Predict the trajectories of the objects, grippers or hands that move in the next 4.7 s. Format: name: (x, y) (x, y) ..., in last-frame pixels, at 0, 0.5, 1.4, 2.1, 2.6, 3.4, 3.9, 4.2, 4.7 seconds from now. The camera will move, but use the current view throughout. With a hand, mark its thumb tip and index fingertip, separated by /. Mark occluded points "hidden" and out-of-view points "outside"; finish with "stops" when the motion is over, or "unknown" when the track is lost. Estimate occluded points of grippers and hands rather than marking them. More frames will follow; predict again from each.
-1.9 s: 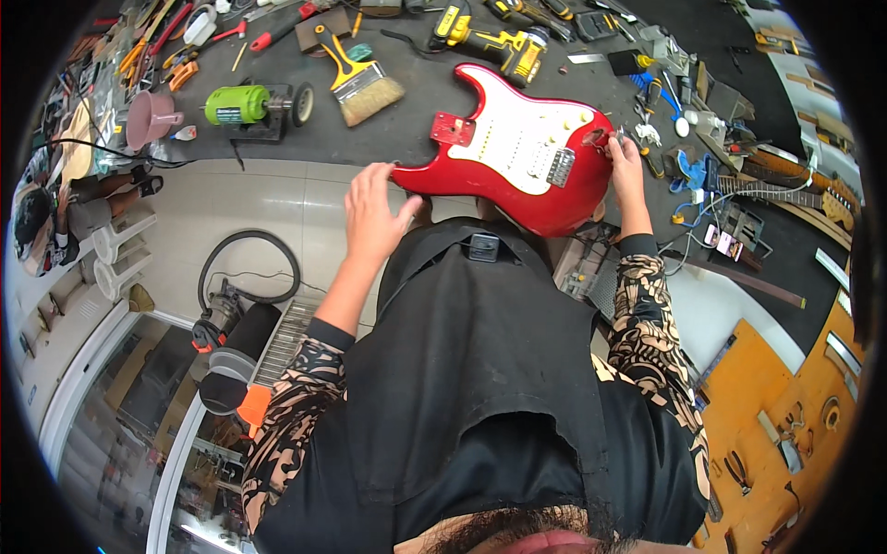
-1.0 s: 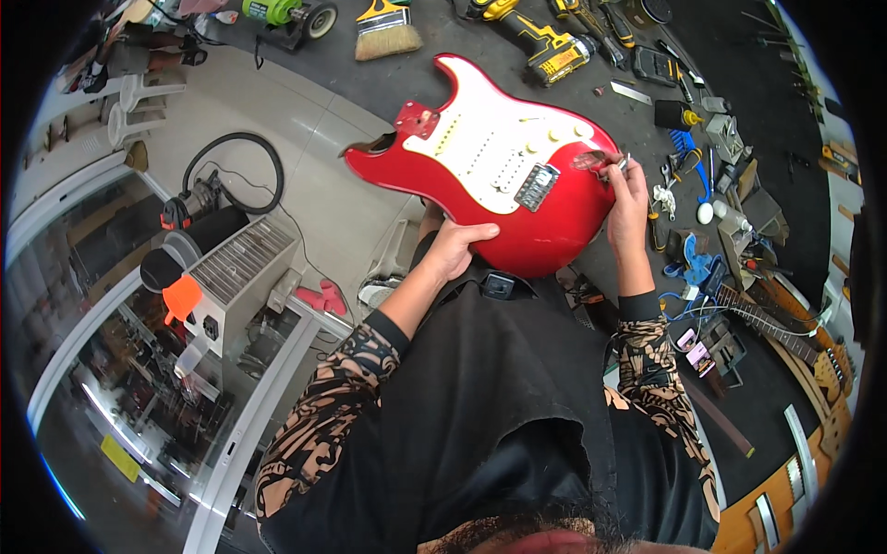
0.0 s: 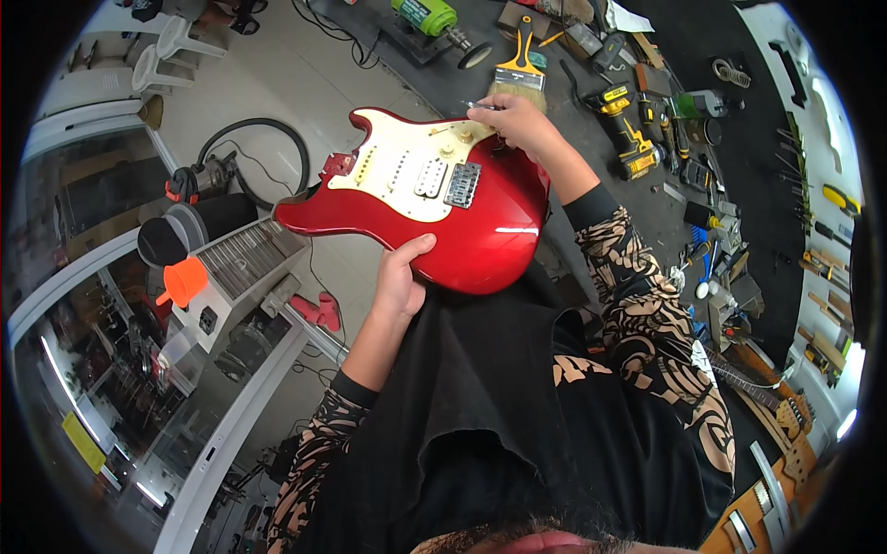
red electric guitar body: (423, 198) (424, 172) stops
chrome output jack plate: (482, 107) (469, 88) (484, 87) (473, 88) stops
left hand: (429, 237)/(432, 216) (417, 205)/(423, 192) (414, 194)/(421, 186) unknown
right hand: (471, 115)/(477, 114) (475, 92)/(465, 97) (485, 85)/(467, 91) (473, 83)/(455, 92) (473, 82)/(455, 91) (474, 82)/(455, 92) (478, 85)/(460, 93) (477, 95)/(464, 100) (476, 89)/(463, 100)

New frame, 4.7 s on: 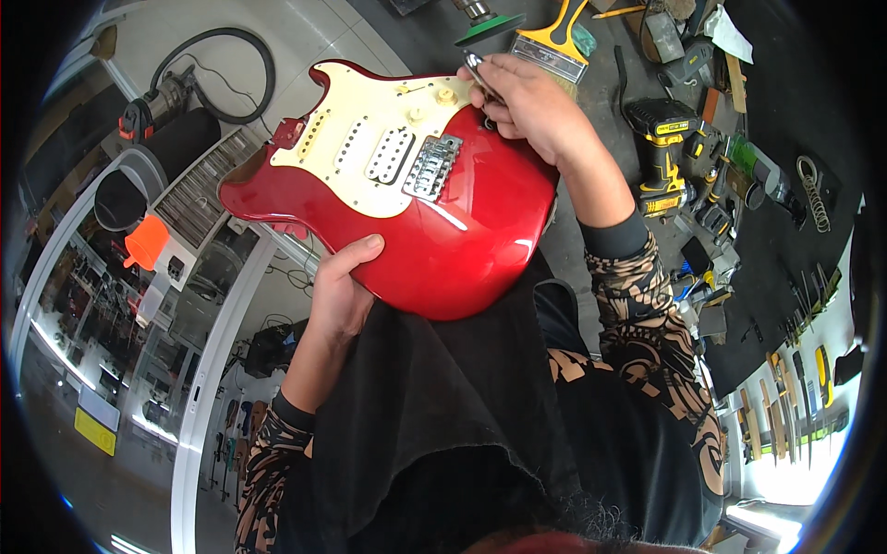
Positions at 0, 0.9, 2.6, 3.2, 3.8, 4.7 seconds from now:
right hand: (482, 69)/(461, 77) (480, 57)/(457, 67) (481, 74)/(473, 77) (476, 61)/(461, 72) (485, 51)/(459, 62) (497, 67)/(464, 71)

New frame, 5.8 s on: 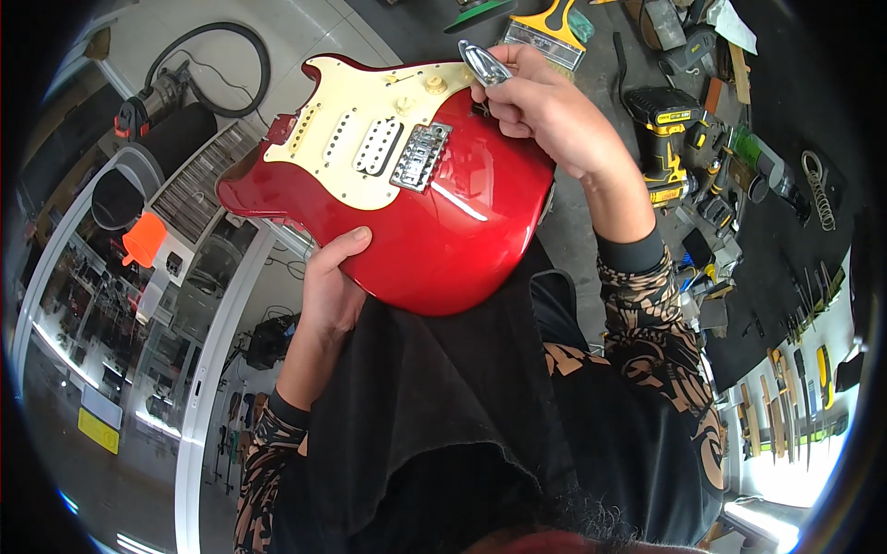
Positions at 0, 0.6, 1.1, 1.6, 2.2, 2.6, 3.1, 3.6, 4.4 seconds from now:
chrome output jack plate: (484, 64) (469, 49) (464, 43) (464, 45) (475, 46) (484, 53) (500, 71) (525, 98) (523, 88)
right hand: (492, 82)/(476, 68) (492, 46)/(464, 53) (489, 42)/(462, 48) (489, 41)/(456, 50) (495, 44)/(464, 51) (509, 52)/(476, 52) (508, 90)/(486, 67) (520, 42)/(508, 100) (553, 51)/(489, 85)

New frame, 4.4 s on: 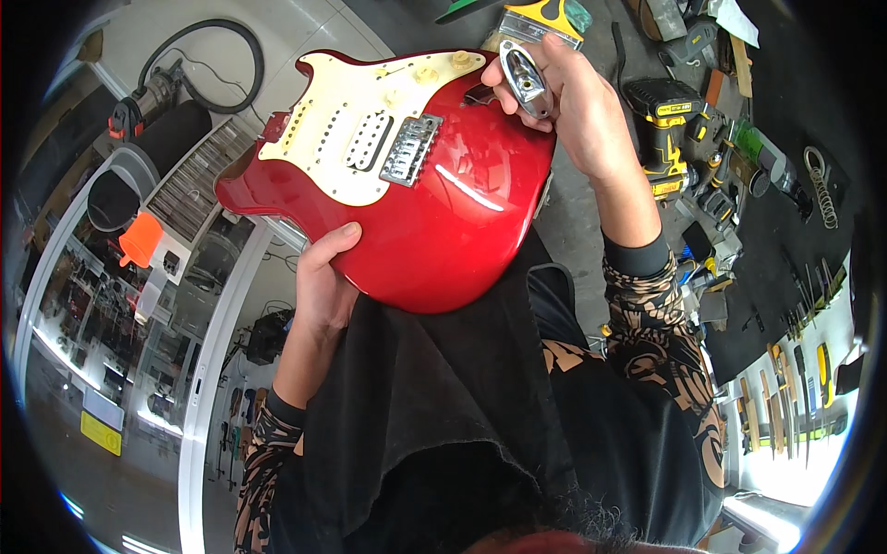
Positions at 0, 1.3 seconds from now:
chrome output jack plate: (525, 79) (510, 69)
right hand: (555, 41)/(490, 75) (512, 42)/(497, 60)

